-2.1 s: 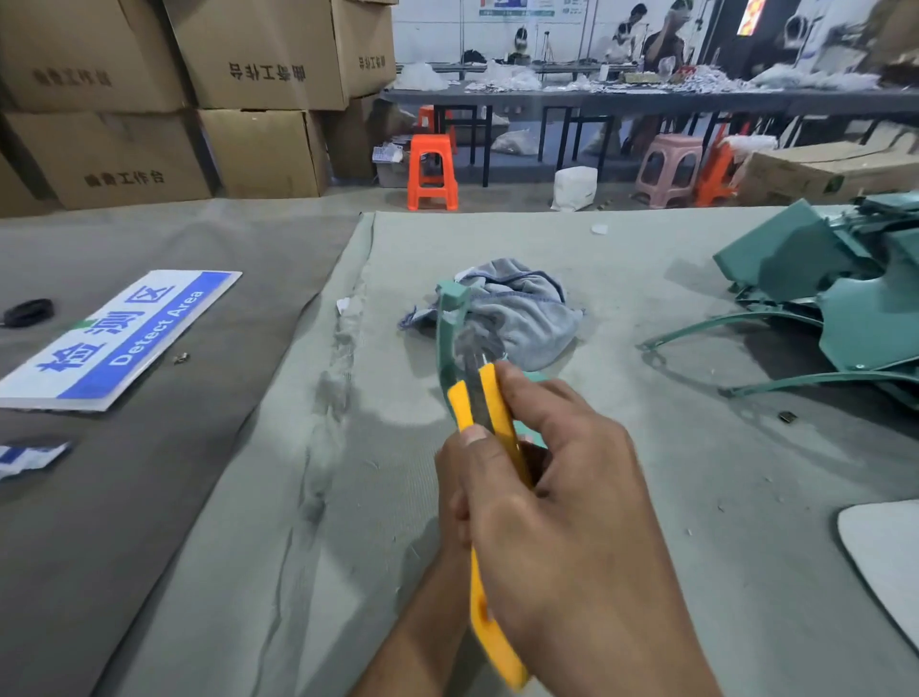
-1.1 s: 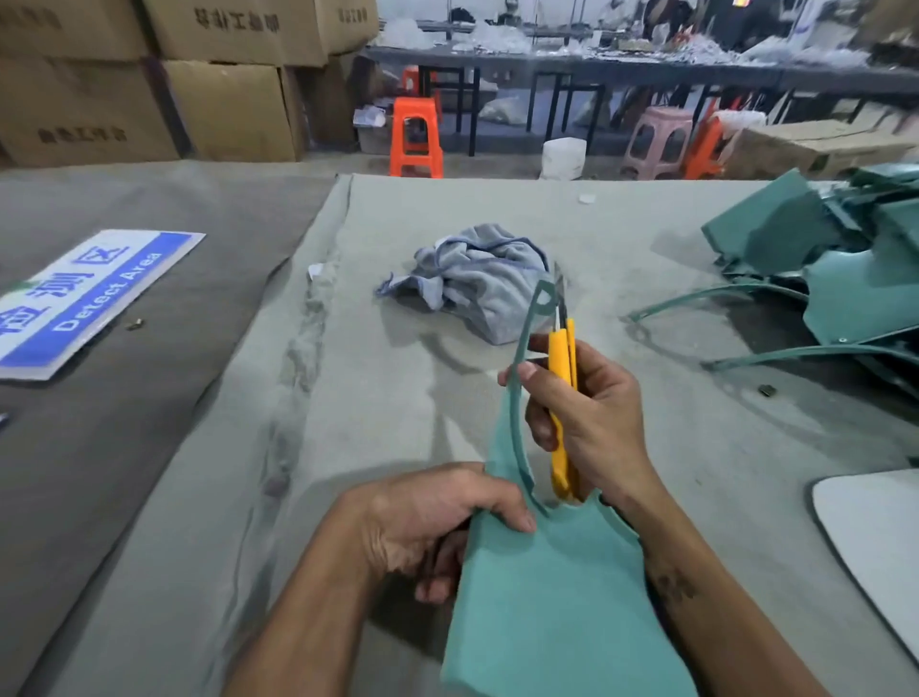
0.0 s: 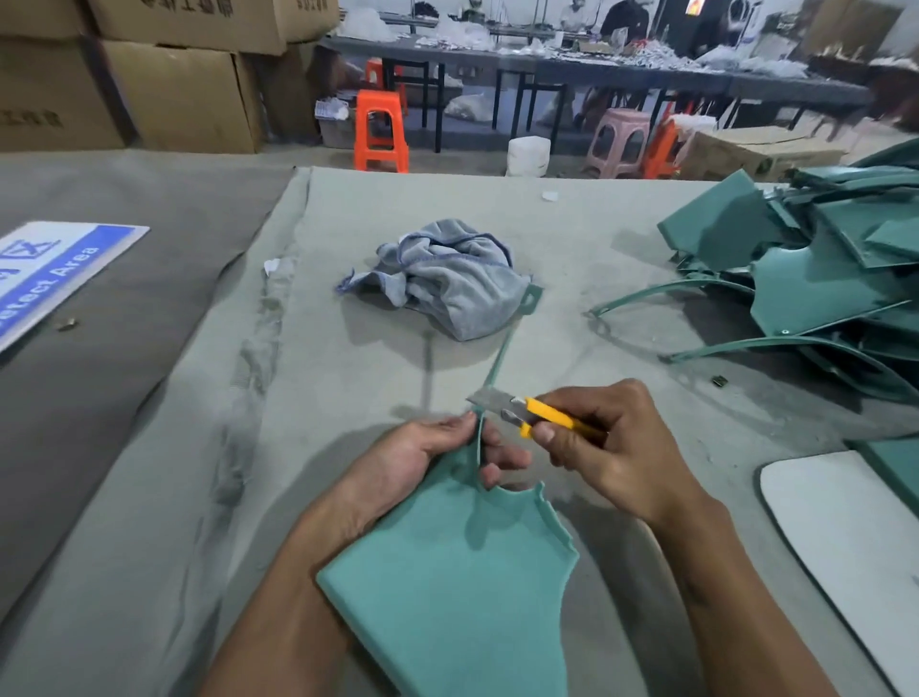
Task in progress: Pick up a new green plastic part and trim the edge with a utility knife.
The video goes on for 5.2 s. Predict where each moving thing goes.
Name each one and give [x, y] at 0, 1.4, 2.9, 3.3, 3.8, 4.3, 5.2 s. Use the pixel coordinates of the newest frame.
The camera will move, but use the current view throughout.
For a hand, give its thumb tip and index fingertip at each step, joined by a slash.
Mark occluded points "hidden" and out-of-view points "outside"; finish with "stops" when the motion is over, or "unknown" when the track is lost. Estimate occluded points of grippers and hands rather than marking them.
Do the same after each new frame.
yellow utility knife: [557, 418] [602, 360] [578, 380] [593, 409] stops
green plastic part with curved arm: [459, 568] [459, 567] [483, 526] [430, 437] [447, 338] [398, 308] [390, 320]
left hand: [482, 419]/[500, 440] [491, 413]/[520, 399] [443, 379]/[472, 350] [321, 339]/[334, 302] [485, 388]/[477, 371] [399, 367]/[399, 320] [346, 371]/[365, 349]
right hand: [535, 417]/[531, 425] [593, 351]/[593, 328] [587, 387]/[585, 360] [489, 433]/[500, 462] [474, 424]/[448, 402] [481, 259]/[471, 263] [397, 240]/[415, 228]

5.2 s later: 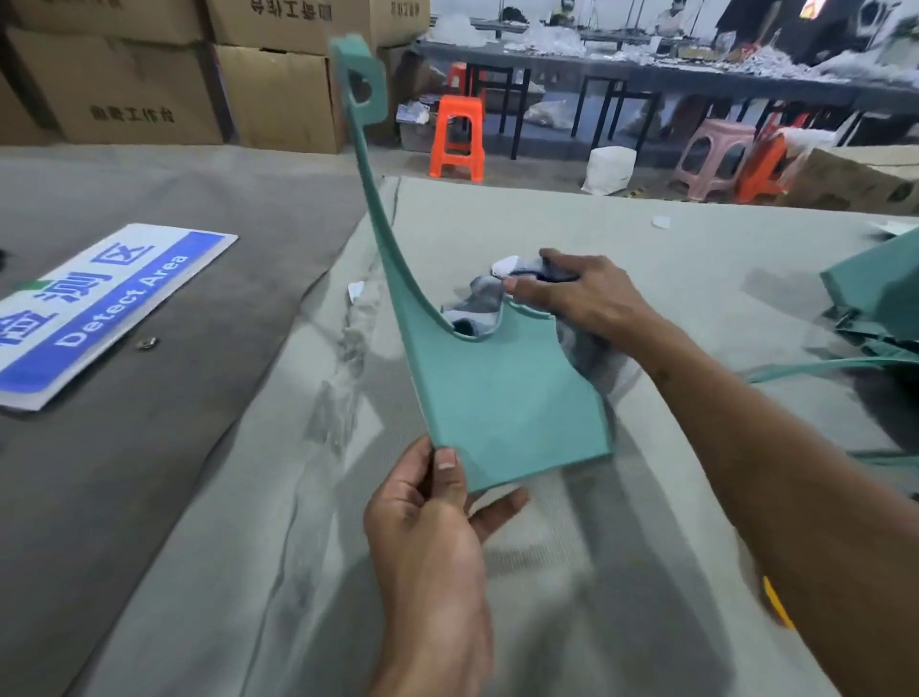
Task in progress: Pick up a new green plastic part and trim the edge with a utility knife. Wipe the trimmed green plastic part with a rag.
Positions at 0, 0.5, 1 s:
green plastic part with curved arm: [503, 391] [534, 408] [581, 381]
gray-blue rag: [553, 309] [664, 241] [702, 439]
left hand: [442, 449]/[469, 426] [465, 452]/[499, 438] [572, 481]/[597, 462]
right hand: [509, 281]/[524, 264] [669, 199]/[683, 192] [689, 466]/[789, 408]

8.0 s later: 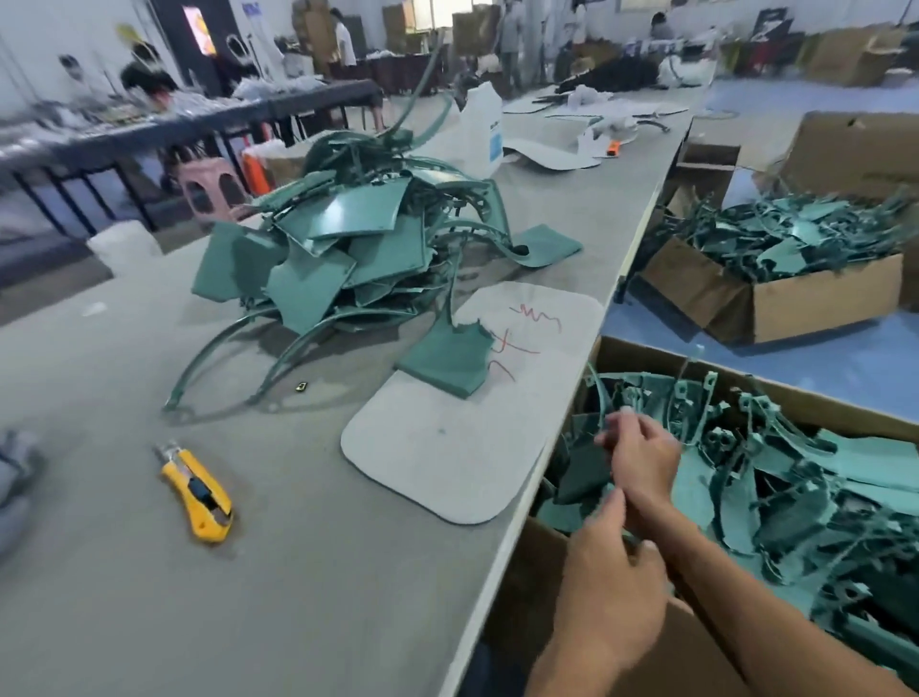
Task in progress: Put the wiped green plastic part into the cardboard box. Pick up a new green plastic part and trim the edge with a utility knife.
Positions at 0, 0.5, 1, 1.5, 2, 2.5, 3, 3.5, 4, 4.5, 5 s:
yellow utility knife: [197, 493] [197, 493] [197, 493] [197, 493] [194, 488] [190, 431] [121, 499] [68, 548] [106, 500] [142, 474] [89, 556]
green plastic part with curved arm: [448, 355] [440, 351] [462, 331] [140, 508] outside outside outside outside outside outside outside
left hand: [638, 534]/[634, 481] [173, 574]/[275, 539] [184, 581]/[209, 564] [79, 590]/[125, 528] outside outside outside outside outside outside outside
right hand: [623, 415]/[602, 426] [469, 355]/[487, 359] [505, 307]/[514, 313] [265, 473]/[285, 473] [118, 467]/[161, 472] [164, 455]/[159, 445] [28, 557]/[21, 530] [17, 567]/outside [67, 520]/[30, 519] [91, 489]/[107, 486] [23, 584]/outside

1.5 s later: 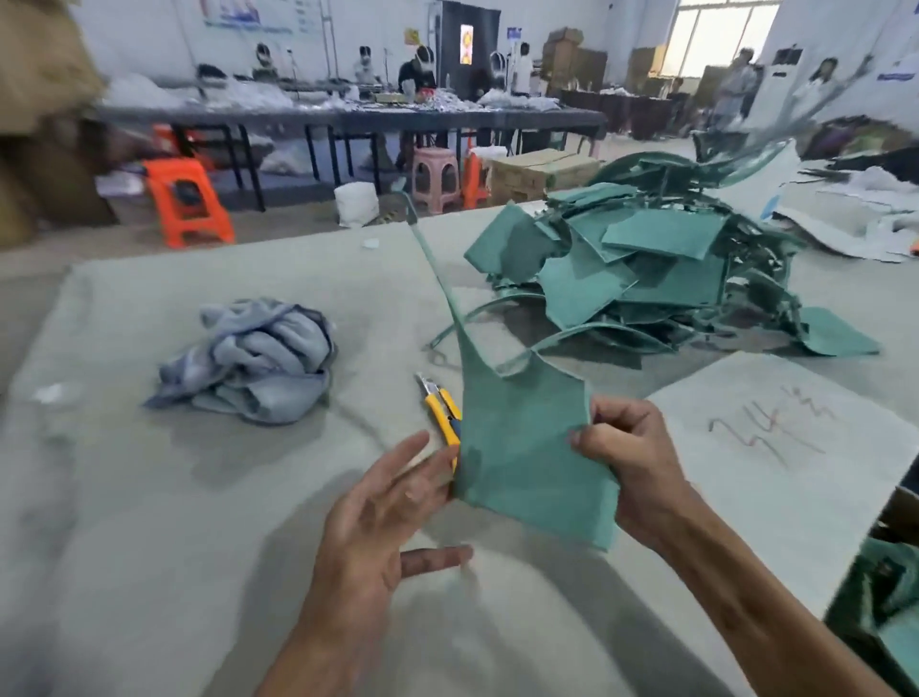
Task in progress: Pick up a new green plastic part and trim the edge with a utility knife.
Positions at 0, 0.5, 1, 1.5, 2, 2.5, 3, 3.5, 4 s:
yellow utility knife: [444, 415] [444, 427] [457, 377] [416, 412] [374, 434] [411, 408] [442, 399] [404, 451] [368, 438]
green plastic part with curved arm: [527, 438] [276, 417] [289, 439] [283, 455] [210, 457] [270, 463] [286, 470] [257, 472] [252, 472]
left hand: [449, 483]/[426, 439] [265, 468]/[265, 438] [261, 469]/[260, 451] [268, 451]/[269, 442] [224, 467]/[216, 448] [282, 470]/[282, 451] [295, 478]/[306, 447] [277, 472]/[285, 464] [269, 489]/[297, 461]
right hand: [571, 451]/[570, 458] [419, 384]/[434, 402] [441, 389]/[445, 379] [361, 428]/[362, 404] [362, 434]/[344, 426] [396, 413]/[380, 399] [431, 396]/[425, 397] [387, 453]/[366, 441] [352, 448]/[337, 435]

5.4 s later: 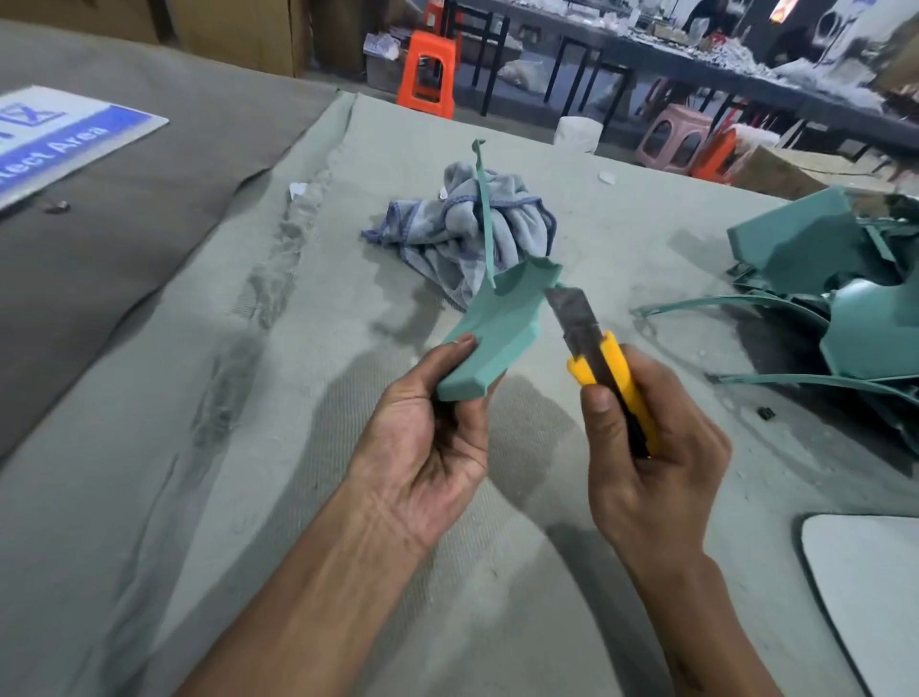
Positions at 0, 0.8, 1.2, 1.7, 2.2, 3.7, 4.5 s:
yellow utility knife: [610, 382] [691, 378] [695, 396] [630, 403] [673, 393] [684, 411] [709, 387]
green plastic part with curved arm: [498, 325] [514, 329] [555, 311] [556, 293] [477, 310] [516, 349] [517, 360]
left hand: [481, 346]/[507, 343] [508, 352]/[517, 341] [515, 355]/[513, 333] [528, 362]/[504, 324] [480, 357]/[466, 309] [500, 376]/[495, 335] [504, 386]/[503, 331]
right hand: [603, 384]/[595, 366] [681, 360]/[664, 387] [590, 392]/[615, 387] [558, 367]/[572, 392] [647, 369]/[645, 405] [654, 400]/[680, 443] [682, 374]/[692, 400]

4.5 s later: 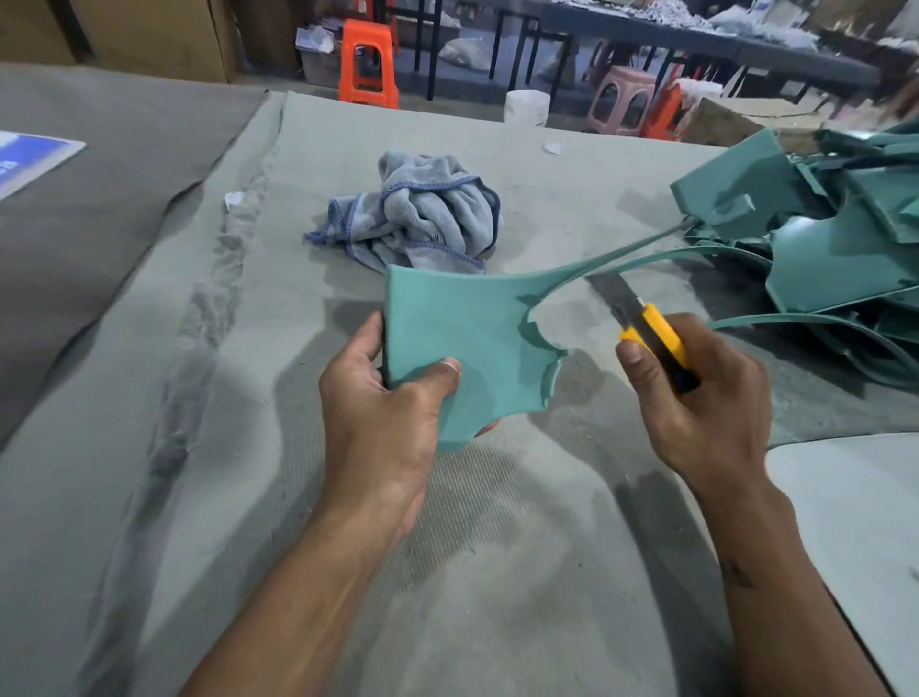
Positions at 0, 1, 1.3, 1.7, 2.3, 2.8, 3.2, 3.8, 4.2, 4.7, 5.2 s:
yellow utility knife: [655, 341] [553, 360] [545, 378] [549, 379] [554, 377] [543, 346] [561, 336] [601, 331] [622, 329] [629, 330] [635, 342]
green plastic part with curved arm: [467, 342] [381, 296] [386, 309] [392, 312] [385, 308] [388, 305] [381, 297] [354, 280] [346, 277] [366, 282] [519, 297]
left hand: [458, 369]/[447, 316] [401, 316]/[376, 293] [407, 325]/[378, 300] [406, 320]/[384, 306] [398, 315]/[375, 299] [403, 315]/[381, 303] [396, 310]/[369, 298] [378, 304]/[336, 288] [370, 304]/[321, 292] [377, 308]/[338, 290] [488, 383]/[501, 354]
right hand: [628, 332]/[642, 356] [545, 352]/[537, 384] [545, 370]/[532, 385] [535, 368]/[530, 374] [544, 365]/[540, 370] [534, 338]/[543, 351] [547, 328]/[558, 332] [587, 315]/[591, 325] [605, 315]/[614, 303] [617, 301]/[594, 358] [581, 321]/[582, 330]

